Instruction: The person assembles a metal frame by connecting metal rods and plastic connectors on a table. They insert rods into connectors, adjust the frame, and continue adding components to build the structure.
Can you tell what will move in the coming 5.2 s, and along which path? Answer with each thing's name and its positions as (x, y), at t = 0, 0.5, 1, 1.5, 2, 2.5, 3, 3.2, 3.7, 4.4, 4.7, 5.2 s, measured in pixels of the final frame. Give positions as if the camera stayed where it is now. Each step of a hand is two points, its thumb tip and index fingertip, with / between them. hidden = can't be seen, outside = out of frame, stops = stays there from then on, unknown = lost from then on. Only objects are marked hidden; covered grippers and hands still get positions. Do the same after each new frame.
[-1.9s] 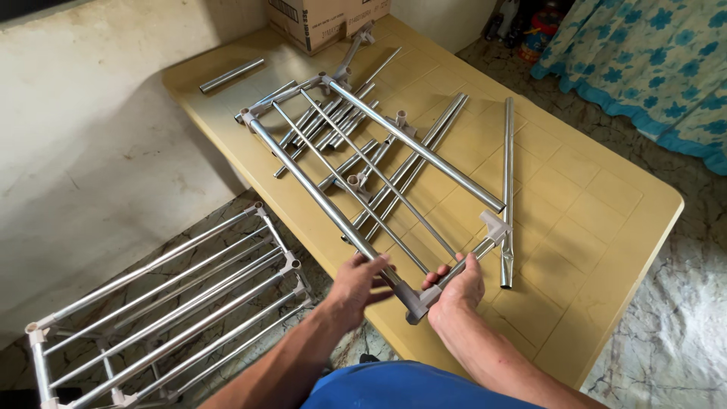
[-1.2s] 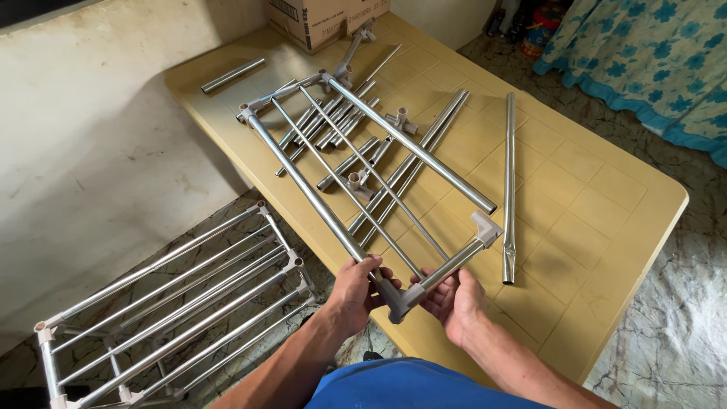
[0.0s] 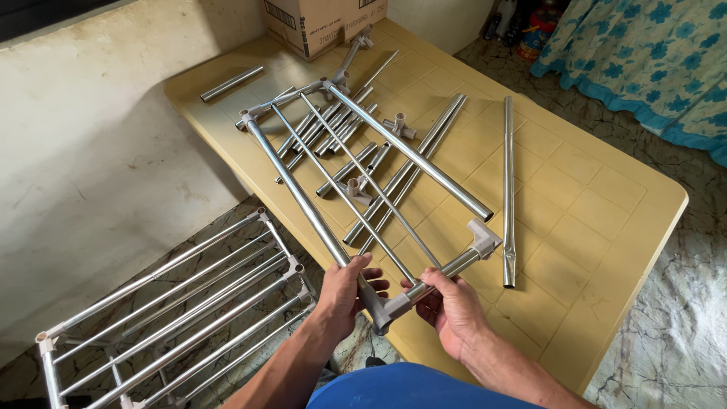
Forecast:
metal rod shelf frame: (351, 187) (348, 186) (343, 183) (343, 187) (343, 185) (342, 185) (344, 183) (344, 179) (350, 172) (350, 177) (354, 171) (356, 169)
short metal crossbar with two plastic corner connectors: (441, 275) (436, 273) (436, 266) (433, 273) (431, 275) (430, 271) (432, 265) (433, 260) (437, 255) (441, 248) (444, 249) (447, 253)
left hand: (365, 256)/(362, 263) (383, 246)/(381, 223) (389, 279)/(404, 270) (392, 248)/(362, 233) (383, 269)/(361, 251) (371, 255)/(365, 244) (354, 257)/(356, 263) (355, 252)/(355, 260) (359, 236)/(367, 249) (354, 236)/(364, 239) (349, 220)/(356, 231) (348, 217)/(359, 229)
right hand: (424, 276)/(427, 275) (427, 270)/(424, 272) (427, 267)/(422, 271) (419, 274)/(417, 280) (411, 279)/(410, 285) (416, 273)/(415, 279) (398, 268)/(424, 259) (401, 267)/(426, 253) (387, 258)/(421, 253) (388, 266)/(426, 246) (388, 267)/(429, 246) (395, 271)/(426, 250)

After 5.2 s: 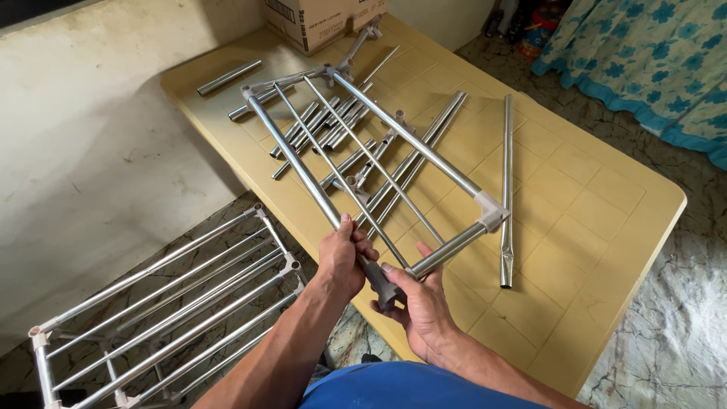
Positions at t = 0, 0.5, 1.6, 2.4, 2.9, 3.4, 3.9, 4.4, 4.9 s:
short metal crossbar with two plastic corner connectors: (443, 252) (440, 250) (452, 257) (436, 273) (432, 263) (441, 261) (448, 250) (430, 263) (422, 267)
left hand: (344, 215)/(355, 227) (332, 215)/(345, 227) (353, 230)/(361, 245) (348, 219)/(372, 229) (345, 217)/(374, 226) (342, 220)/(370, 221) (339, 216)/(367, 212) (339, 211)/(366, 207) (335, 210)/(364, 205)
right hand: (391, 271)/(423, 249) (383, 273)/(414, 252) (426, 267)/(424, 271) (425, 269)/(421, 272) (426, 264)/(423, 263) (433, 258)/(436, 256) (441, 256)/(425, 241) (432, 269)/(406, 257) (422, 272)/(412, 263)

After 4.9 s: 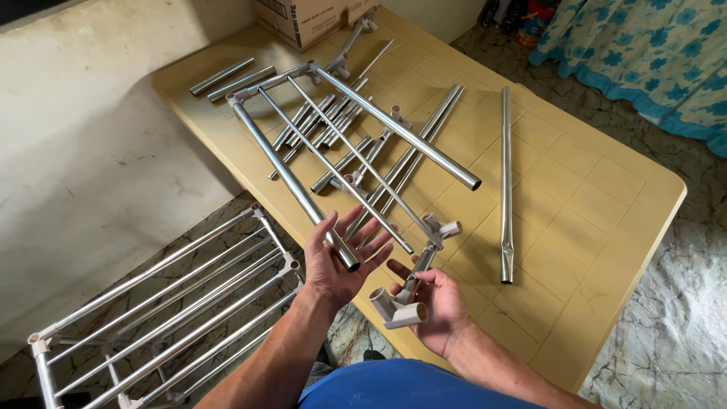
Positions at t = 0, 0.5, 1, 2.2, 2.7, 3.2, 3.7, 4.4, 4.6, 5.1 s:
short metal crossbar with two plastic corner connectors: (421, 269) (433, 268) (433, 271) (427, 251) (427, 242) (428, 242) (437, 241) (452, 231) (456, 233) (458, 232)
left hand: (331, 214)/(361, 207) (333, 217)/(360, 209) (333, 217)/(359, 208) (350, 234)/(357, 216) (358, 232)/(364, 233) (360, 240)/(363, 240) (353, 225)/(371, 243) (372, 231)/(385, 250) (353, 223)/(372, 241) (363, 230)/(379, 248)
right hand: (421, 274)/(411, 265) (429, 272)/(428, 262) (429, 274)/(430, 267) (413, 256)/(424, 243) (419, 242)/(423, 237) (422, 238)/(424, 238) (435, 235)/(428, 241) (450, 222)/(443, 228) (458, 228)/(448, 226) (459, 226)/(450, 226)

